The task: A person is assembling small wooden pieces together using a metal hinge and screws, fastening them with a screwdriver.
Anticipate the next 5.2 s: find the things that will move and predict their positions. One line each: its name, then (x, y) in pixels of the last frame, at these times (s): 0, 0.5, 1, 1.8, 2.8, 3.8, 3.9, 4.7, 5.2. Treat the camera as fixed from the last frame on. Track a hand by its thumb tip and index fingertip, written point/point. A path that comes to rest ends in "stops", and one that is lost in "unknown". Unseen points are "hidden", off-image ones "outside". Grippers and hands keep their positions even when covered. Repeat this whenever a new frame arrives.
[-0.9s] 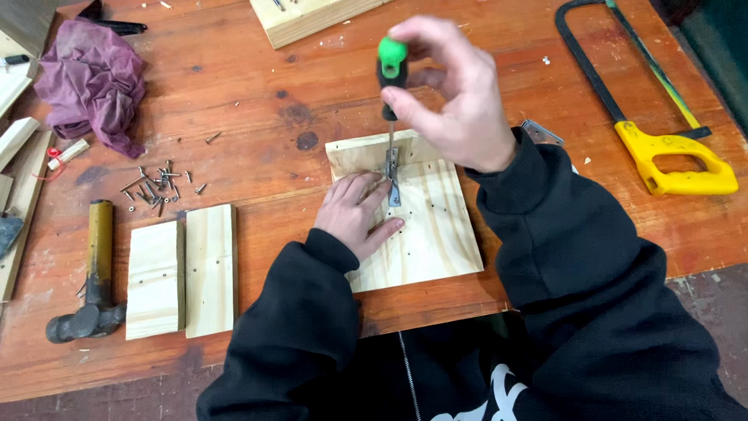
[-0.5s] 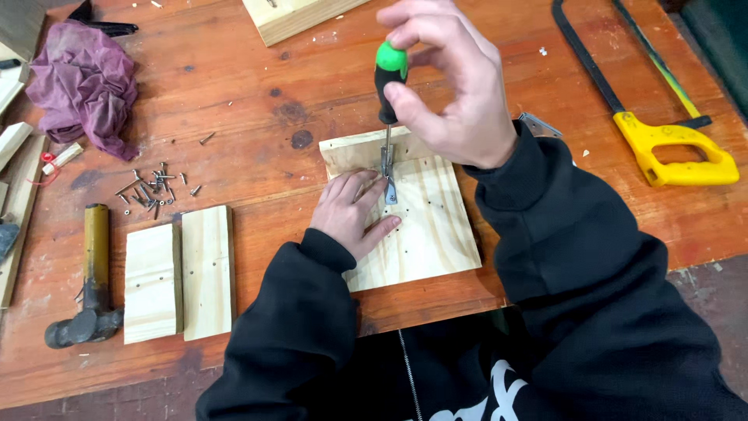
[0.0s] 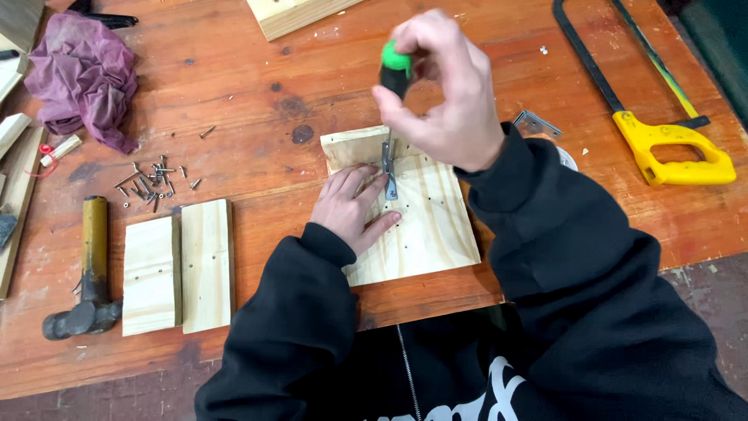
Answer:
green and black screwdriver: (393, 96) (392, 93) (390, 85) (395, 86) (396, 83) (383, 102) (379, 100) (585, 166) (496, 201)
left hand: (400, 214)/(384, 177) (396, 214)/(386, 178) (394, 214)/(385, 181) (378, 210)/(385, 192) (387, 206)/(386, 185) (388, 209)/(384, 186) (388, 209)/(385, 187) (392, 218)/(385, 187) (391, 222)/(384, 196)
right hand: (381, 85)/(401, 51) (380, 80)/(392, 36) (384, 81)/(397, 30) (390, 78)/(402, 29) (389, 70)/(417, 34) (360, 88)/(387, 68) (376, 95)/(379, 65) (588, 171)/(633, 163) (498, 230)/(501, 222)

